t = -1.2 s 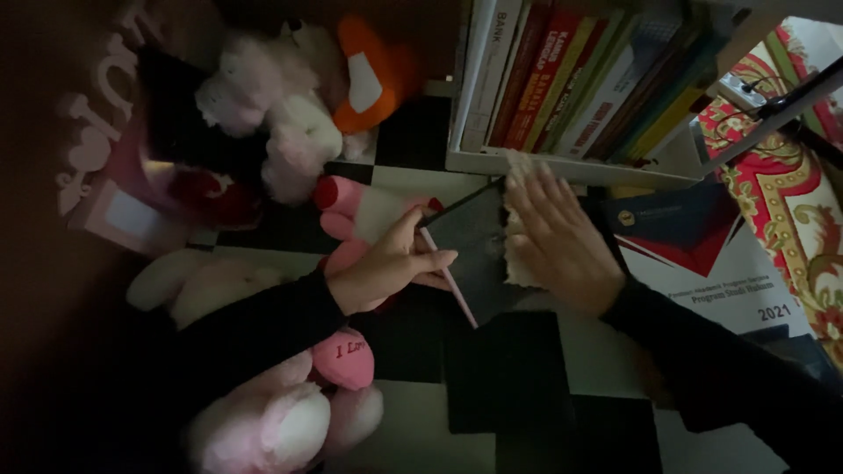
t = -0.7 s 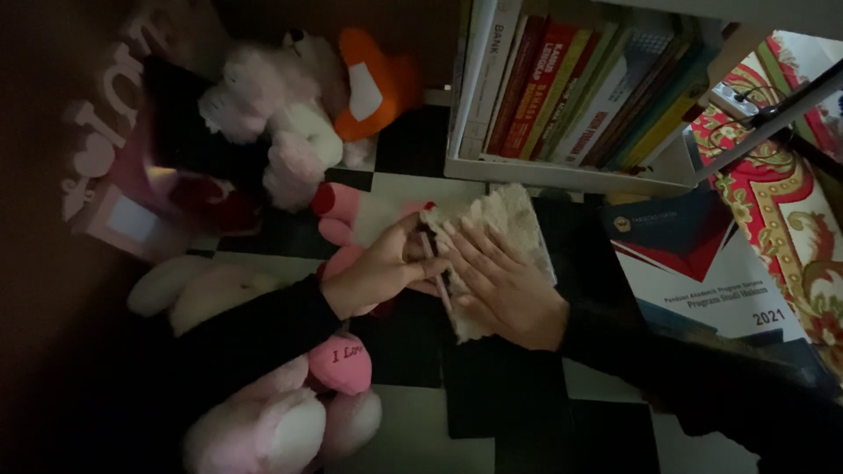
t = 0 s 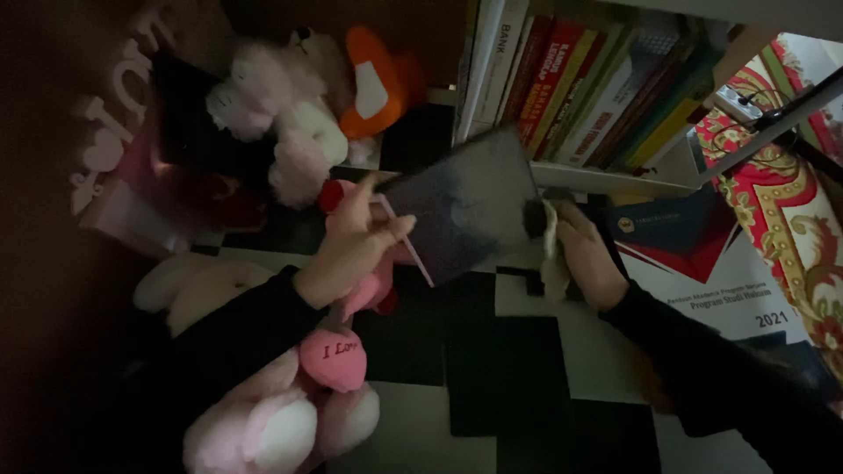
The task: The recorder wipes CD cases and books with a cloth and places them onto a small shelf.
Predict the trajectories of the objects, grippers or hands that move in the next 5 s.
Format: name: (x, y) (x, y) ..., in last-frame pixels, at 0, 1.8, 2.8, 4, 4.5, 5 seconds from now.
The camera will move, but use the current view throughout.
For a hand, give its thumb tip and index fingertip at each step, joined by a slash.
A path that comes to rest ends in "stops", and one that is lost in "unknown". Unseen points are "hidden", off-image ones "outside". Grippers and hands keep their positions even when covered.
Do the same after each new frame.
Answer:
pale green cleaning cloth: (552, 257) (525, 266) stops
CD case with colorful pastel cover and dark back: (461, 207) hidden outside outside hidden hidden
left hand: (413, 223)/(407, 190) (504, 258)/(528, 238) outside outside outside outside

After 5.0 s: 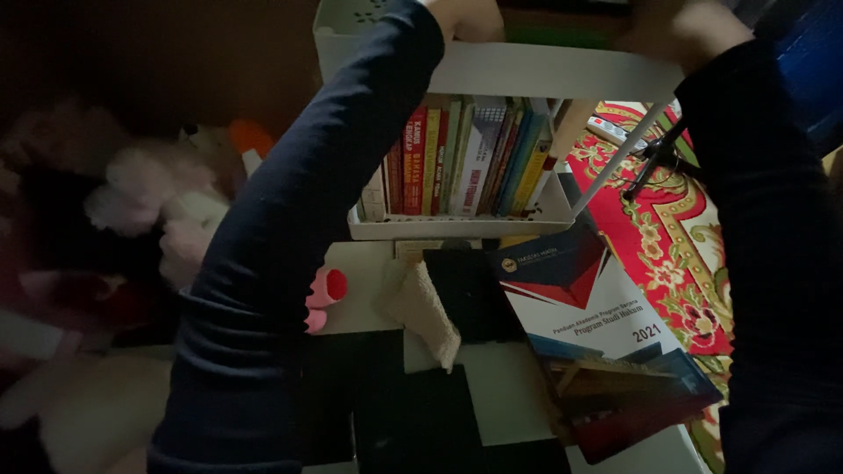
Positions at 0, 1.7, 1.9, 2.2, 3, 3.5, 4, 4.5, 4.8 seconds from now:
pale green cleaning cloth: (425, 312) (425, 312) (425, 312) (425, 312) (425, 312) (425, 312) (399, 295) (330, 382) (347, 390)
right hand: (591, 12)/(598, 1) (589, 34)/(605, 16) (596, 53)/(614, 29) (583, 40)/(593, 23) (593, 157)/(611, 125) (457, 301)/(462, 280) (419, 300)/(415, 280) (389, 327)/(377, 304) (459, 347)/(422, 257)

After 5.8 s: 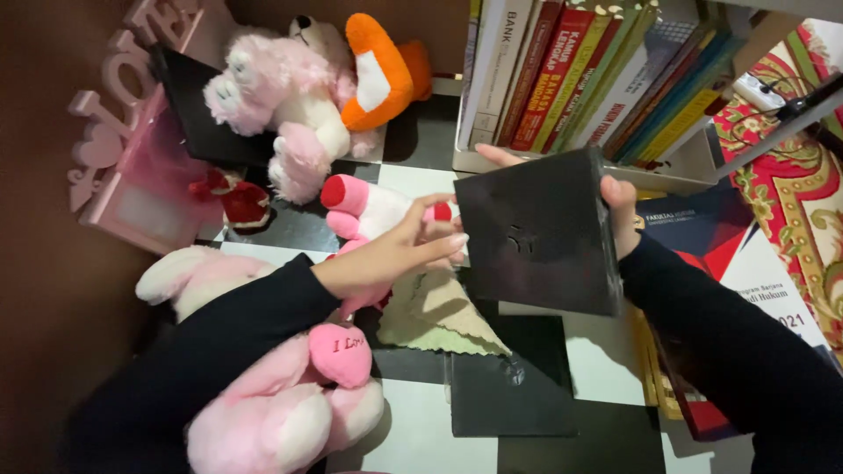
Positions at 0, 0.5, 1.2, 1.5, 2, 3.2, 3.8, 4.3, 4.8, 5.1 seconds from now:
pale green cleaning cloth: (437, 319) (437, 319) (539, 244) (494, 186) (449, 206) (454, 182) (484, 216) (551, 210) (469, 220) (474, 202)
plain black CD case: (537, 233) (453, 160) (453, 183) (455, 224) (438, 240) (452, 240) (445, 213) (492, 229) (475, 236) (471, 244)
left hand: (455, 245)/(457, 199) (416, 187)/(401, 157) (423, 203)/(388, 150) (444, 248)/(428, 170) (435, 259)/(429, 176) (437, 271)/(440, 173) (434, 243)/(428, 166) (455, 253)/(460, 215) (437, 288)/(443, 204) (438, 292)/(452, 208)
right hand: (601, 194)/(489, 160) (541, 195)/(509, 213) (586, 214)/(573, 223) (505, 217)/(515, 210) (450, 240)/(432, 189) (477, 213)/(475, 153) (478, 296)/(465, 226) (561, 187)/(538, 177) (471, 280)/(444, 224) (452, 236)/(433, 184)

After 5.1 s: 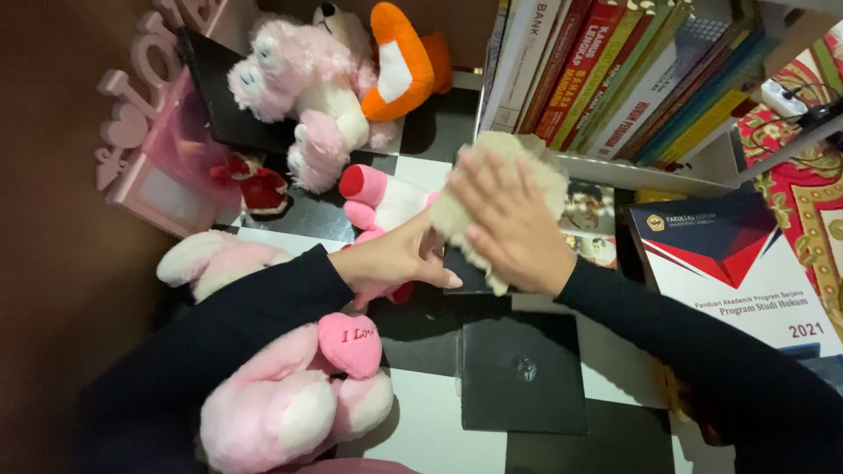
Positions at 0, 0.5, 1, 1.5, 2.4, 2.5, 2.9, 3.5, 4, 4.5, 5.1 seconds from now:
pale green cleaning cloth: (507, 191) (521, 190) (496, 180) (616, 217) stops
plain black CD case: (490, 237) (494, 230) (497, 275) (512, 212) (546, 220) (550, 220) (539, 231) (543, 232) outside outside outside
left hand: (453, 284)/(471, 200) (455, 282)/(483, 201) (450, 296)/(484, 237) (453, 269)/(478, 182) (471, 240)/(469, 195) (476, 237)/(463, 192) (473, 236)/(475, 218) (466, 241)/(479, 218) (555, 184)/(586, 136) outside outside
right hand: (471, 228)/(455, 175) (482, 242)/(487, 179) (493, 208)/(482, 170) (616, 192)/(597, 171) (571, 246)/(580, 223) (579, 239)/(578, 220) (578, 245)/(569, 220) (609, 263)/(604, 244) outside outside outside

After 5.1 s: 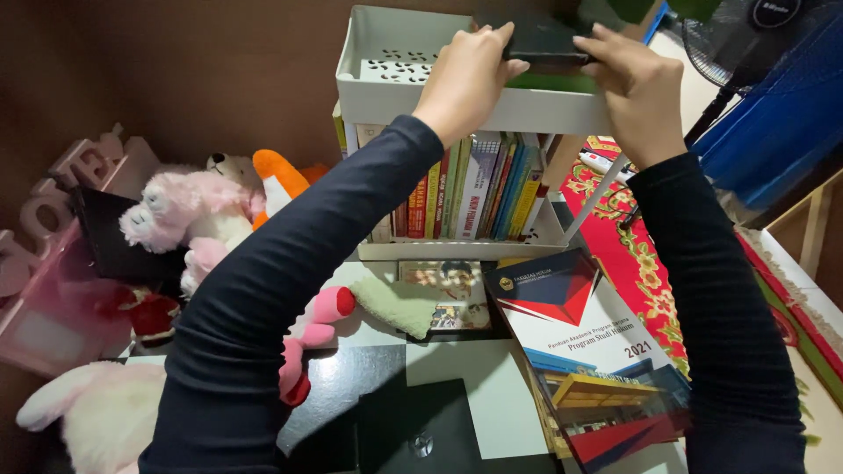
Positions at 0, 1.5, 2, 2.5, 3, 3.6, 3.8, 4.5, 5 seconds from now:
left hand: (524, 59)/(508, 29) (513, 74)/(484, 52) (491, 72)/(472, 43) (482, 62)/(479, 43) (487, 60)/(485, 49) (496, 79)/(483, 68) (462, 82)/(457, 72) (333, 316)/(332, 302) (339, 352)/(343, 344)
right hand: (598, 74)/(584, 43) (576, 72)/(599, 75) (579, 97)/(606, 75) (587, 93)/(608, 48) (592, 93)/(602, 55) (601, 99)/(617, 89) (628, 97)/(619, 84) (491, 293)/(477, 280) (417, 351)/(405, 325)

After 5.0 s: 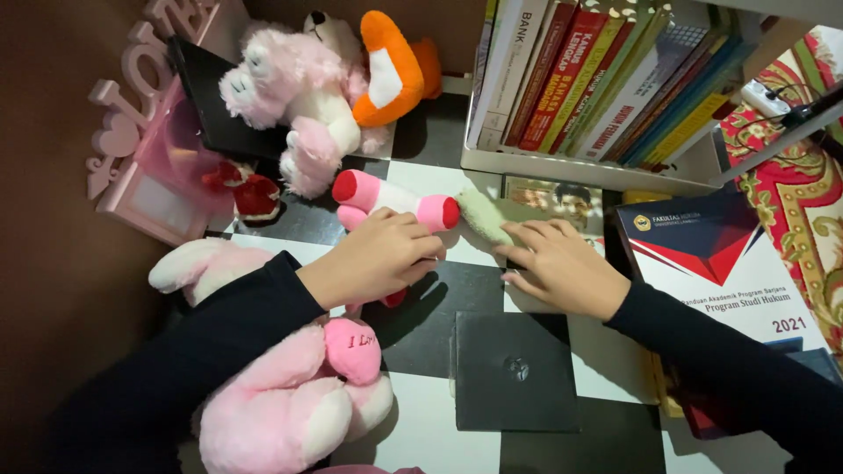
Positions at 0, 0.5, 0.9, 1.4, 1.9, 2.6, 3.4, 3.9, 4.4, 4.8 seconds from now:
pale green cleaning cloth: (493, 217) (445, 190) (467, 219) (467, 219) (467, 219) (467, 219) (467, 219) (467, 219) (521, 251) (585, 265)
CD case with a man's portrait on the cover: (553, 213) (553, 213) (553, 219) (553, 220) (555, 217) (526, 219) (439, 188) (416, 148) (425, 183) (468, 213)
left hand: (430, 267)/(434, 259) (428, 278)/(433, 268) (429, 279)/(434, 269) (430, 278)/(436, 270) (429, 279)/(435, 271) (442, 257)/(445, 268) (397, 209)/(394, 162) (359, 189)/(355, 137) (376, 192)/(377, 161) (426, 206)/(434, 179)
right hand: (506, 280)/(496, 250) (480, 258)/(459, 207) (525, 270)/(516, 249) (535, 274)/(539, 222) (540, 260)/(540, 222) (554, 250)/(556, 231) (491, 262)/(490, 222) (495, 230)/(506, 180) (518, 235)/(522, 222) (596, 230)/(598, 218)

